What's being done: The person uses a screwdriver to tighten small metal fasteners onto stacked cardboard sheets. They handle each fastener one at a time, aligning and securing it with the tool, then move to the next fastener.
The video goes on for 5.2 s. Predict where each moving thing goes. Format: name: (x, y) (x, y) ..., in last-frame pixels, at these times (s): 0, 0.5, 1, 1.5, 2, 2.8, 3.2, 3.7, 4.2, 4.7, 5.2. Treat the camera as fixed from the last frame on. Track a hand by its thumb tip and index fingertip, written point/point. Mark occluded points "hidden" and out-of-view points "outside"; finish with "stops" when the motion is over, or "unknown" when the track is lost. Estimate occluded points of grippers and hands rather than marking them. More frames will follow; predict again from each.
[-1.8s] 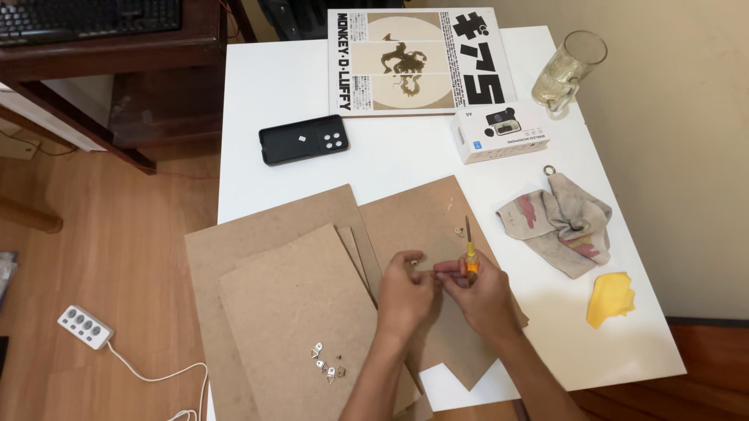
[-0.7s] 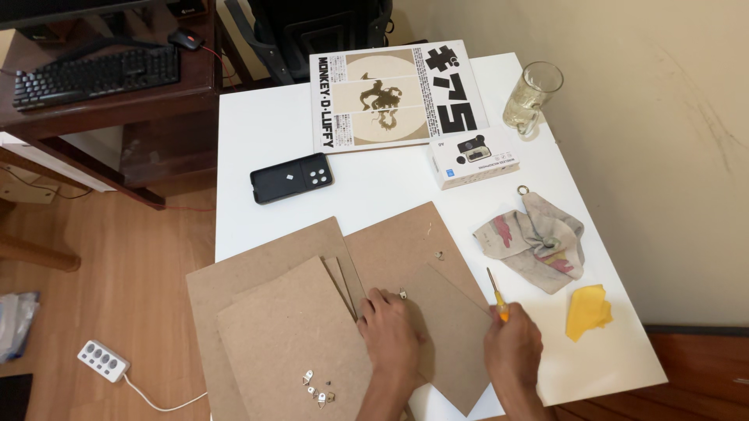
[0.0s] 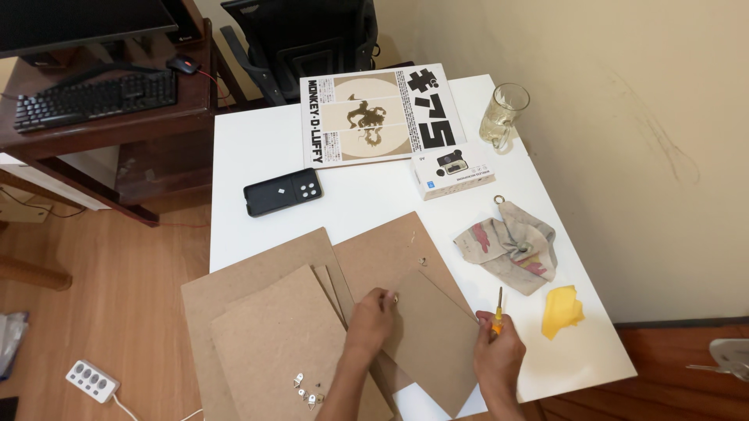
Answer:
yellow-orange screwdriver: (499, 316) (438, 293) (424, 286) (422, 288) (422, 283) (418, 280) (410, 275) (421, 287) (409, 285) (401, 282) (412, 278)
small brown cardboard sheet: (435, 339) (416, 343) stops
small metal hanger fastener: (394, 296) (386, 298) (382, 297) (382, 298) (379, 303) stops
left hand: (393, 292)/(390, 296) (382, 293)/(383, 295) (380, 296)/(378, 299) (380, 297)/(377, 299) (378, 307)/(376, 300) (386, 320)/(382, 309) (381, 315)/(380, 309) (382, 321)/(381, 313) (374, 304)/(373, 301) stops
right hand: (484, 318)/(483, 319) (410, 299)/(427, 310) (398, 296)/(421, 305) (398, 299)/(413, 305) (399, 301)/(418, 303) (394, 301)/(415, 300) (387, 300)/(409, 300) (396, 308)/(421, 313) (389, 299)/(393, 296) (384, 301)/(409, 298) (389, 293)/(413, 295)

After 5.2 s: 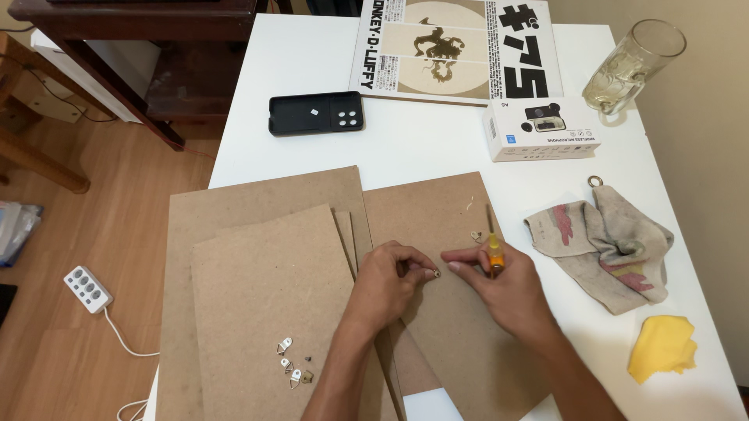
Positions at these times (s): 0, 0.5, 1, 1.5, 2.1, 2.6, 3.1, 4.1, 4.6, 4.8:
yellow-orange screwdriver: (494, 247) (499, 256) (491, 260) (475, 265) (479, 251) (479, 249) (463, 235) (484, 232) (476, 237) (468, 244)
left hand: (431, 275)/(430, 271) (435, 274)/(434, 269) (434, 277)/(433, 268) (429, 269)/(430, 256) (429, 269)/(429, 261) stops
right hand: (455, 263)/(492, 271) (461, 270)/(498, 280) (456, 274)/(492, 287) (448, 277)/(461, 278) (449, 272)/(480, 278) (447, 270)/(474, 277) (443, 270)/(467, 271) (447, 267)/(465, 268) (445, 272)/(454, 266) (442, 273)/(454, 265)

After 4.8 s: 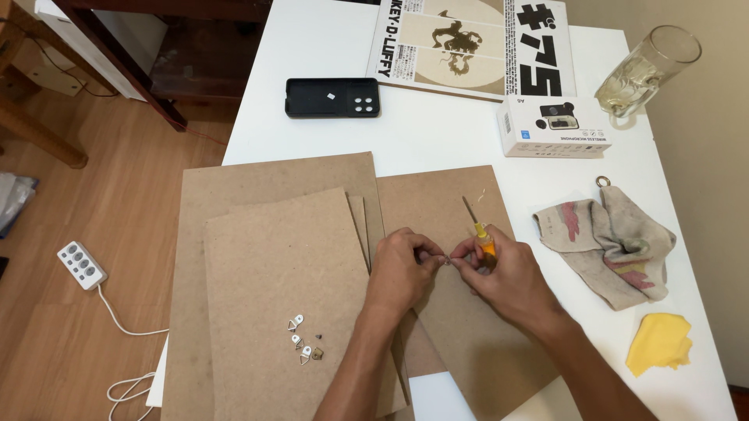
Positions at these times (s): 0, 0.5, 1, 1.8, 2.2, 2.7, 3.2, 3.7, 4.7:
yellow-orange screwdriver: (481, 235) (485, 233) (487, 234) (482, 252) (506, 253) (498, 267) (509, 266) (507, 272) (506, 275)
left hand: (442, 259)/(437, 251) (442, 260)/(438, 253) (441, 258)/(438, 253) (440, 258)/(437, 252) (441, 260)/(438, 256) (440, 259)/(439, 255) (443, 263)/(449, 256) (443, 263)/(447, 258) (443, 278)/(450, 267)
right hand: (454, 263)/(466, 256) (454, 265)/(460, 258) (454, 264)/(462, 258) (454, 267)/(466, 262) (463, 265)/(495, 272) (501, 274)/(498, 260) (513, 274)/(508, 257) (510, 280)/(507, 261) (505, 281)/(504, 266)

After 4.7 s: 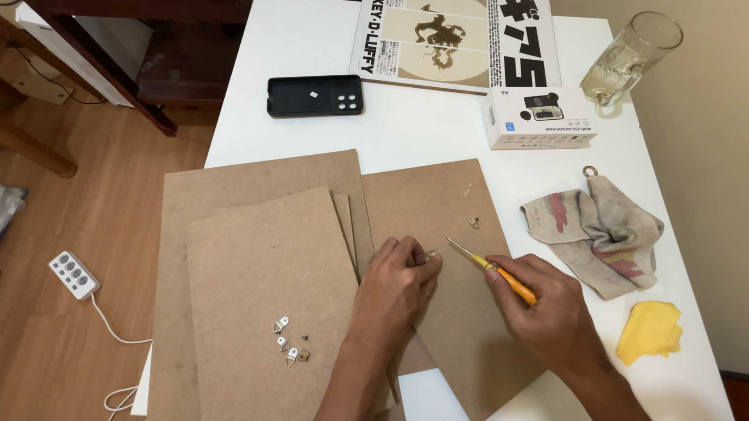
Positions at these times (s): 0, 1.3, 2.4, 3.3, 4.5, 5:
yellow-orange screwdriver: (491, 269) (470, 264) (468, 259) (443, 241) (438, 247) (442, 251)
right hand: (491, 275)/(490, 260) (471, 274)/(470, 257) (469, 272)/(469, 252) (460, 246)/(439, 247) (434, 241)/(447, 235) (449, 253)/(461, 233)

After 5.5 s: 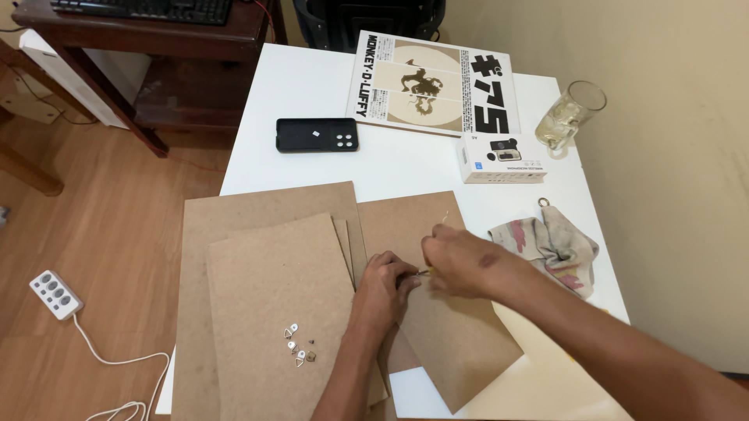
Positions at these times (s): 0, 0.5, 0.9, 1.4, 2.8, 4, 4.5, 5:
right hand: (431, 281)/(433, 258) (435, 272)/(437, 252) (424, 271)/(427, 251) (428, 272)/(445, 261) (427, 271)/(438, 260) (429, 272)/(434, 261) (428, 269)/(445, 264) (414, 282)/(426, 273)

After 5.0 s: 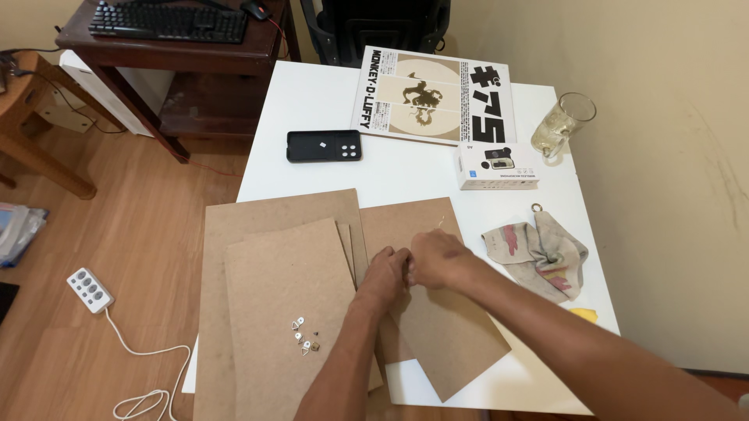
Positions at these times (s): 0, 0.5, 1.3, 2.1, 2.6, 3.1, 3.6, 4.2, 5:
yellow-orange screwdriver: hidden hidden (482, 295) (509, 285) (379, 214) (485, 240) (522, 265) (518, 260) (480, 265)
small brown cardboard sheet: (439, 324) (439, 324) (444, 328) (435, 293) (339, 255) (316, 258) stops
reddish-brown rectangular cardboard sheet: (398, 232) (398, 232) (398, 232) (398, 232) (398, 232) (398, 232) (444, 229) (464, 250) (479, 279)
left hand: (407, 279)/(408, 268) (409, 282)/(408, 264) (411, 284)/(409, 260) (375, 277)/(357, 262) (311, 275)/(308, 257) (404, 264)/(405, 239) (404, 255)/(379, 187) (397, 230)/(385, 192) (427, 322)/(421, 299)
right hand: (411, 278)/(423, 270) (417, 273)/(429, 259) (479, 304)/(494, 317) (475, 293)/(491, 308) (362, 234)/(381, 232) (467, 253)/(475, 252) (506, 276)/(513, 280) (487, 278)/(520, 275) (475, 275)/(481, 270)

